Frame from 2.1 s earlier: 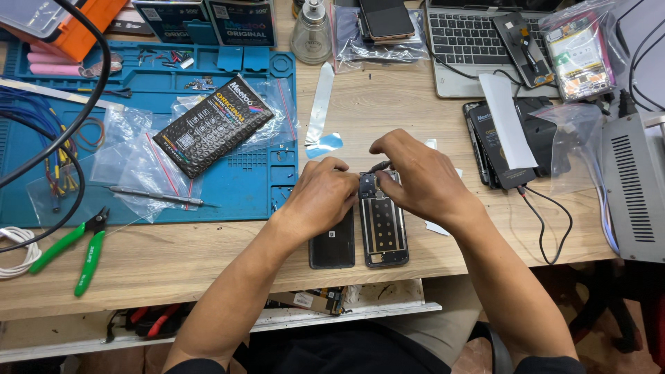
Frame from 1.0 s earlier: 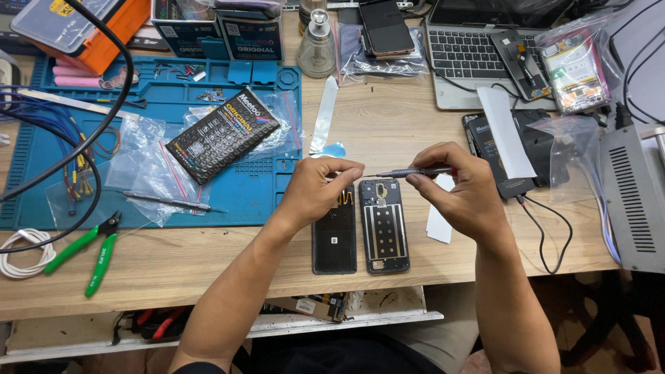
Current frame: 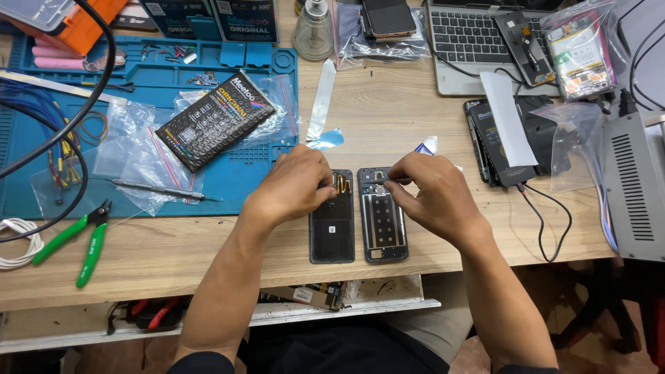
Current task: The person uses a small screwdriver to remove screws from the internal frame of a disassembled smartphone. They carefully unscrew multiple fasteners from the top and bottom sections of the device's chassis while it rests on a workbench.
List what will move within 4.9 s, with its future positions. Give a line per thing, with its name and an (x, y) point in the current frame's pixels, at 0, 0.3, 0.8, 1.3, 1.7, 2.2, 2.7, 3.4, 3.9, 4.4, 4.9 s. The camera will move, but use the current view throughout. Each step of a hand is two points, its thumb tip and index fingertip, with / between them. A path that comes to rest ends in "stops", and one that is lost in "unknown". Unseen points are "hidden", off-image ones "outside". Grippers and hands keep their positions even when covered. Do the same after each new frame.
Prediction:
small grey precision screwdriver: (403, 180) (394, 178) (374, 170) (369, 169) (374, 169) (381, 170) (383, 171) (407, 173) (388, 173) (391, 167) (389, 167)
left hand: (332, 192)/(328, 193) (327, 196)/(320, 198) (331, 196)/(324, 197) (360, 210)/(360, 171) (361, 210)/(359, 172) (360, 210)/(360, 172) (361, 209)/(359, 173) (363, 184)/(363, 184) (361, 185)/(361, 189) stops
right hand: (390, 182)/(388, 177) (386, 181)/(385, 176) (367, 175)/(373, 162) (375, 170)/(376, 162) (372, 167)/(377, 156) (373, 171)/(368, 155) (380, 179)/(373, 158) (397, 175)/(398, 171) (386, 180)/(383, 167) (381, 171)/(387, 155) (385, 169)/(386, 158)

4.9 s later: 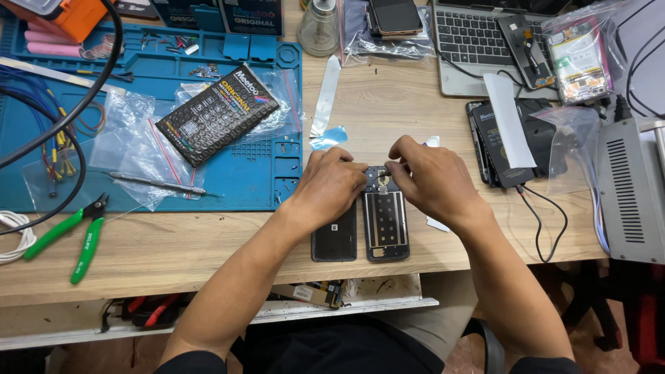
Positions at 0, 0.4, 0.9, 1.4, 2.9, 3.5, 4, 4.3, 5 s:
small grey precision screwdriver: (396, 165) (401, 165) (399, 166) (399, 171) (425, 178) (426, 183) (438, 175) (440, 173) (425, 169)
left hand: (365, 184)/(363, 188) (366, 185)/(364, 187) (366, 186)/(362, 189) (366, 186)/(361, 190) (379, 176)/(384, 181) (330, 181)/(323, 192) (334, 200)/(321, 209) (341, 199)/(321, 212) (377, 209)/(376, 164)
right hand: (392, 167)/(393, 156) (389, 169)/(394, 156) (394, 168)/(393, 156) (395, 178)/(390, 157) (423, 180)/(427, 170) (420, 181)/(424, 182) (432, 170)/(435, 173) (434, 169)/(437, 171) (423, 169)/(426, 170)

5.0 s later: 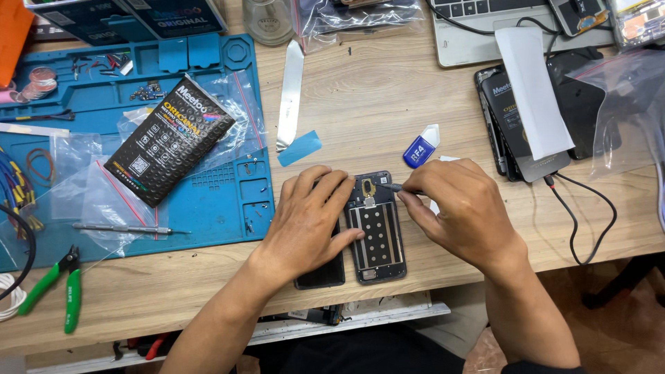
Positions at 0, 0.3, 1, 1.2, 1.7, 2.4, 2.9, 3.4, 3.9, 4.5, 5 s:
small grey precision screwdriver: (406, 189) (377, 186) (386, 189) (391, 187) (394, 186) (394, 190) (398, 191) (422, 221) (424, 278) (410, 291) (391, 285)
left hand: (360, 232)/(353, 179) (358, 234)/(353, 182) (353, 236)/(350, 176) (352, 240)/(349, 169) (351, 241)/(348, 167) (350, 239)/(350, 171) (354, 230)/(350, 171) (335, 211)/(328, 213) (302, 223)/(292, 230) (359, 272)/(382, 245) (365, 304)/(383, 247)
right hand: (404, 189)/(407, 191) (384, 184)/(384, 178) (378, 194)/(388, 175) (381, 195)/(388, 166) (391, 188)/(388, 175) (388, 197)/(380, 172) (396, 197)/(391, 179) (418, 222)/(423, 213) (416, 278)/(426, 278) (407, 292)/(409, 294) (399, 291)/(403, 296)

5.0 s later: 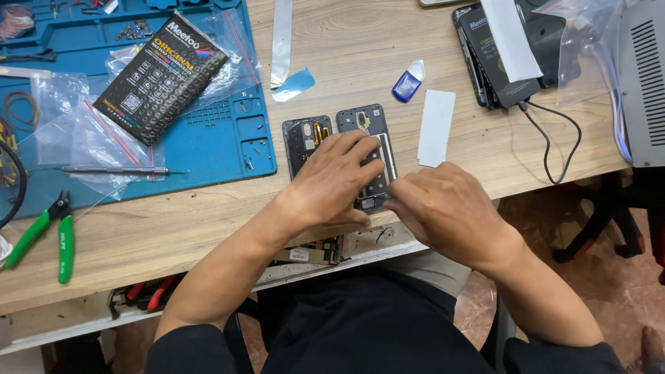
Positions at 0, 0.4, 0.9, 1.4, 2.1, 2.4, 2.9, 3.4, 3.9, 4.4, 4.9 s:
small grey precision screwdriver: (391, 193) (391, 185) (395, 172) (396, 169) (399, 168) (402, 171) (413, 169) (417, 170) (406, 176) (404, 172) (399, 169)
phone chassis with striped inner frame: (368, 158) (367, 148) (365, 136) stops
left hand: (366, 225)/(379, 168) (362, 211)/(377, 157) (365, 196)/(378, 144) (362, 195)/(370, 142) (362, 189)/(366, 152) (362, 189)/(366, 152) (374, 173)/(374, 170) (371, 164)/(366, 156) (367, 166)/(367, 157) (331, 140)/(330, 136) (299, 156)/(307, 157)
right hand: (398, 198)/(402, 202) (387, 195)/(385, 172) (393, 175)/(394, 162) (401, 172)/(394, 163) (397, 173)/(391, 160) (400, 177)/(391, 155) (414, 171)/(411, 166) (416, 173)/(417, 172) (408, 177)/(408, 176) (408, 179)/(408, 165) (397, 174)/(397, 158)

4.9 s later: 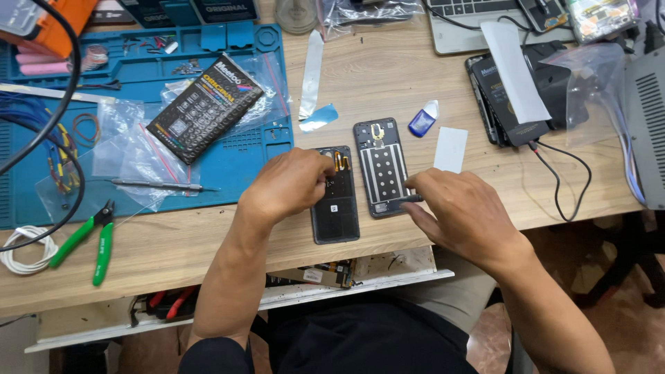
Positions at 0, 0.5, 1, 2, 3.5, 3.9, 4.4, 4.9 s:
small grey precision screwdriver: (412, 198) (416, 198) (417, 198) (420, 200) (414, 214) (421, 208) stops
left hand: (320, 182)/(327, 183) (371, 203)/(390, 191) (384, 216)/(397, 197) (390, 217)/(396, 197) (380, 192)/(378, 190) (379, 194)/(378, 190) (380, 192)/(378, 188) (359, 179)/(358, 175)
right hand: (411, 203)/(410, 188) (414, 205)/(410, 184) (414, 199)/(414, 186) (424, 204)/(416, 192) (417, 218)/(417, 218) (421, 211)/(422, 210) (420, 214)/(419, 208) (416, 214)/(423, 196)

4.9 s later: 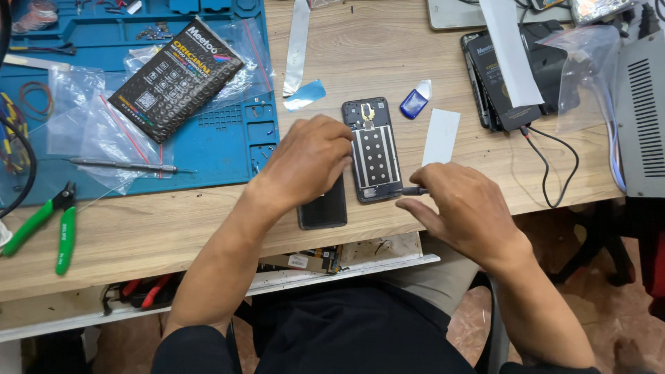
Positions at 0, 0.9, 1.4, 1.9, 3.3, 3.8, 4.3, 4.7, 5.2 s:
small grey precision screwdriver: (415, 191) (418, 189) (422, 189) (420, 189) (429, 188) (425, 190) (424, 192) (415, 194) (405, 188)
left hand: (347, 162)/(346, 157) (355, 186)/(365, 172) (365, 194)/(371, 179) (365, 195)/(370, 180) (371, 190)/(376, 180) stops
right hand: (406, 199)/(414, 181) (409, 190)/(414, 174) (413, 187)/(416, 176) (415, 189)/(414, 179) (430, 192)/(427, 188) (422, 194)/(423, 192) (424, 195)/(423, 194) (417, 196)/(421, 198) (409, 190)/(421, 197)

